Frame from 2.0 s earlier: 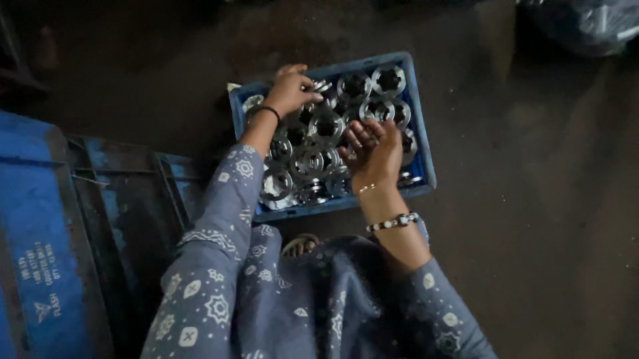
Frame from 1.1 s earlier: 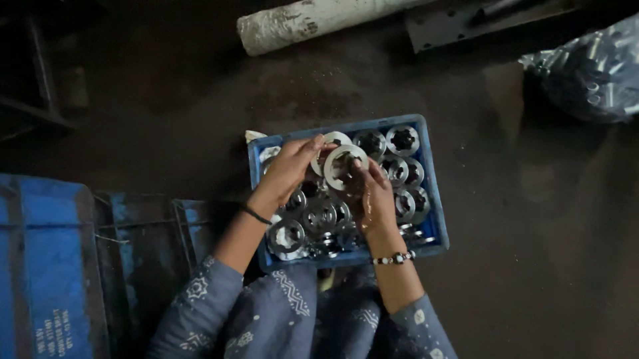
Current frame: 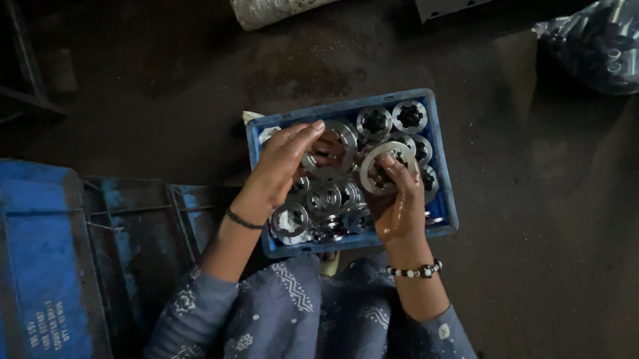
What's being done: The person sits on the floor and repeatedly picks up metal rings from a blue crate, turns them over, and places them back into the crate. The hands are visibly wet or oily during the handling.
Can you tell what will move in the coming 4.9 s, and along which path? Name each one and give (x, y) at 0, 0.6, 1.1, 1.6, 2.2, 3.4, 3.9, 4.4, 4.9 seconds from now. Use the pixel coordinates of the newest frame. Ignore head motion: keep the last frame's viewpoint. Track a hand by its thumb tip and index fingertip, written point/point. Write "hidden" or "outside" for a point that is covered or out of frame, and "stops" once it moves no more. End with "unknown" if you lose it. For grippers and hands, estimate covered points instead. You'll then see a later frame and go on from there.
splined steel ring: (329, 150) (353, 176) (348, 178) (341, 184) (341, 185) (358, 196) (363, 195) (373, 198) (368, 197)
splined steel ring: (388, 168) (381, 167) (351, 176) (343, 184) (343, 185) (360, 195) (364, 195) (375, 198) (370, 196)
left hand: (320, 125)/(335, 139) (368, 177)/(366, 163) (347, 170)/(344, 157) (341, 176)/(337, 166) (342, 174)/(339, 165) (361, 186)/(358, 175) (365, 187)/(361, 174) (375, 190)/(368, 177) (371, 187)/(367, 177)
right hand: (387, 158)/(385, 150) (414, 152)/(398, 163) (381, 166)/(382, 153) (374, 171)/(368, 161) (368, 173)/(364, 158) (492, 162)/(503, 150) (393, 195)/(397, 168) (395, 197)/(397, 173) (399, 182)/(399, 175)

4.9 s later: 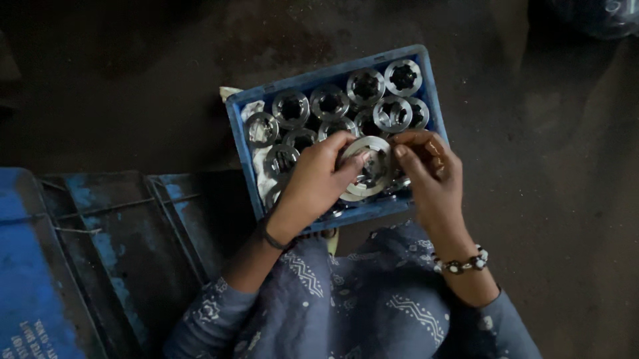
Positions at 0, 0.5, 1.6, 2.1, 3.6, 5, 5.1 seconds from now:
splined steel ring: (364, 169) (364, 165) (370, 180) (370, 169) (353, 157) (337, 162) (305, 134)
splined steel ring: (366, 168) (366, 164) (374, 180) (376, 166) (435, 149) (337, 160) (305, 133)
left hand: (367, 157)/(362, 147) (366, 158)/(362, 151) (360, 180)/(374, 166) (348, 163)/(366, 150) (327, 143)/(343, 133) (353, 180)/(349, 138) (321, 156)/(313, 114)
right hand: (396, 149)/(395, 142) (394, 156)/(387, 148) (450, 133)/(436, 136) (432, 153)/(442, 140) (452, 146)/(451, 143) (411, 169)/(402, 156) (424, 168)/(418, 152)

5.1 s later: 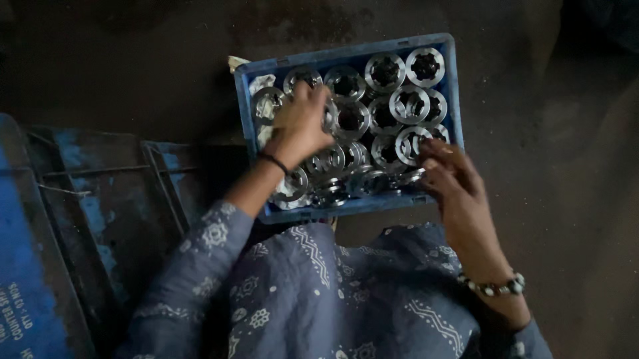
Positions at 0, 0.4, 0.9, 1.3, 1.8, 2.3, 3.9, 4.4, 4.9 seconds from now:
splined steel ring: (414, 146) (414, 146) (414, 146) (414, 146) (414, 146) (405, 116) hidden (444, 143) (421, 153)
splined steel ring: (414, 148) (414, 148) (414, 148) (414, 148) (414, 148) (403, 120) hidden (444, 145) (421, 155)
left hand: (327, 142)/(324, 97) (318, 141)/(323, 88) (390, 157)/(400, 145) (391, 151)/(398, 134) (383, 157)/(378, 155) (403, 133)/(395, 132) unknown
right hand: (433, 166)/(428, 148) (518, 137)/(504, 114) (512, 149)/(504, 132) (514, 150)/(508, 132) (509, 150)/(499, 133) (477, 144)/(472, 130) (471, 132)/(455, 123) (457, 135)/(443, 128) (460, 142)/(445, 137)

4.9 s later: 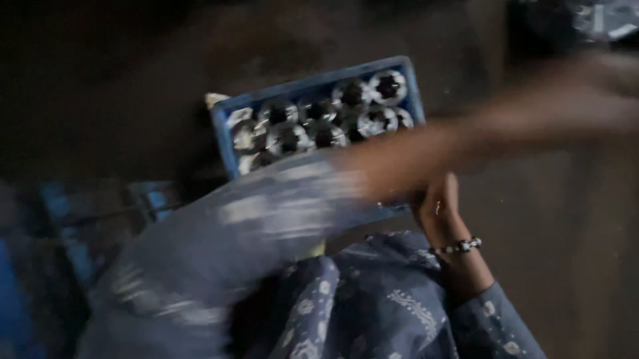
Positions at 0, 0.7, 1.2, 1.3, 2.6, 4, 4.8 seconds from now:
splined steel ring: (397, 165) (370, 182) (363, 184) (364, 185) (355, 196) (397, 186) (368, 201)
splined steel ring: (398, 167) (370, 184) (363, 186) (364, 187) (355, 198) (397, 188) (368, 204)
left hand: outside (335, 164)/(344, 155) (347, 168)/(349, 167) (344, 161)/(353, 163) (358, 171)/(352, 166) (394, 174)/(390, 160) (370, 182)/(363, 181)
right hand: (433, 150)/(420, 147) (395, 166)/(394, 155) (391, 174)/(385, 162) (391, 176)/(385, 163) (386, 179)/(379, 167) (427, 173)/(427, 153) (404, 178)/(398, 165)

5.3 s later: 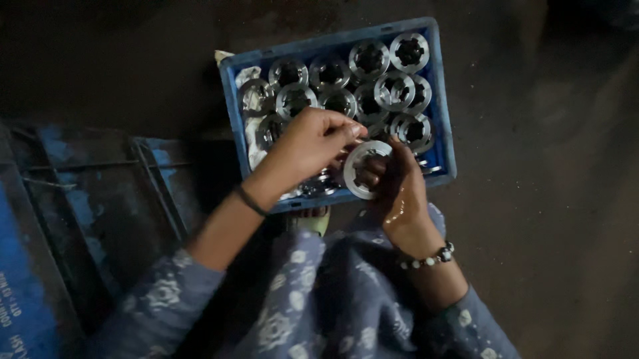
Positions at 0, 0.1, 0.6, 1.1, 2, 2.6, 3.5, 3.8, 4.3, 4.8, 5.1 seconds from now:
splined steel ring: (369, 170) (367, 164) (369, 164) (376, 163) (384, 167) (350, 116) (383, 107) (376, 125) (373, 144) (368, 157) (361, 149)
splined steel ring: (370, 171) (368, 166) (369, 166) (376, 166) (384, 170) (387, 149) (402, 145) (413, 162) (382, 158) (376, 165) (366, 157)
left hand: (360, 133)/(366, 135) (365, 138)/(363, 136) (368, 149)/(370, 138) (375, 147)/(380, 141) (378, 141)/(386, 140) (347, 109)/(350, 101) (390, 113)/(392, 91) (394, 131)/(394, 117) (393, 178)/(384, 132) (395, 164)/(388, 129) (387, 153)/(383, 119)
right hand: (393, 138)/(381, 155) (394, 130)/(384, 145) (408, 134)/(388, 136) (412, 136)/(397, 135) (412, 140)/(398, 140) (417, 137)/(400, 119) (449, 132)/(412, 120) (458, 152)/(425, 141) (401, 142)/(378, 130) (437, 140)/(368, 144) (451, 142)/(366, 138)

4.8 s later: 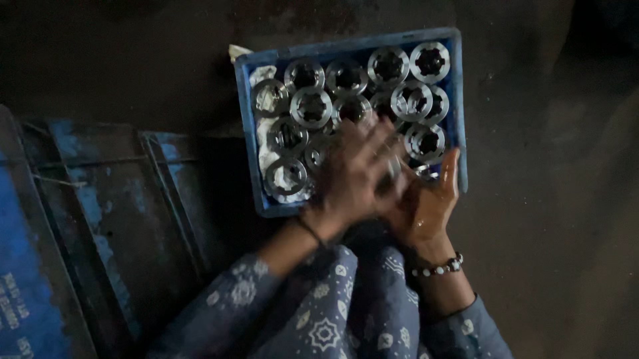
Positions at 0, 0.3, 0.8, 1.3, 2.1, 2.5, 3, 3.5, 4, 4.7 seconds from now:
splined steel ring: (377, 165) (371, 156) (350, 163) (329, 142) (326, 145) (328, 148) (328, 148) (375, 163) (382, 164) (372, 156)
splined steel ring: (385, 174) (376, 164) (356, 168) (366, 165) (388, 162) (394, 165) (391, 163) (391, 177) (391, 175) (364, 175)
left hand: (405, 174)/(400, 138) (398, 162)/(395, 127) (349, 142)/(359, 118) (311, 123)/(327, 103) (301, 124)/(325, 109) (302, 125)/(327, 111) (303, 127)/(327, 112) (400, 193)/(417, 163) (400, 190)/(405, 155) (385, 190)/(405, 158)
right hand: (450, 154)/(378, 150) (464, 158)/(377, 145) (440, 152)/(358, 148) (434, 153)/(371, 150) (437, 161)/(396, 147) (437, 160)/(399, 147) (438, 160)/(400, 146) (439, 162)/(392, 150) (449, 172)/(383, 164) (428, 174)/(373, 146)

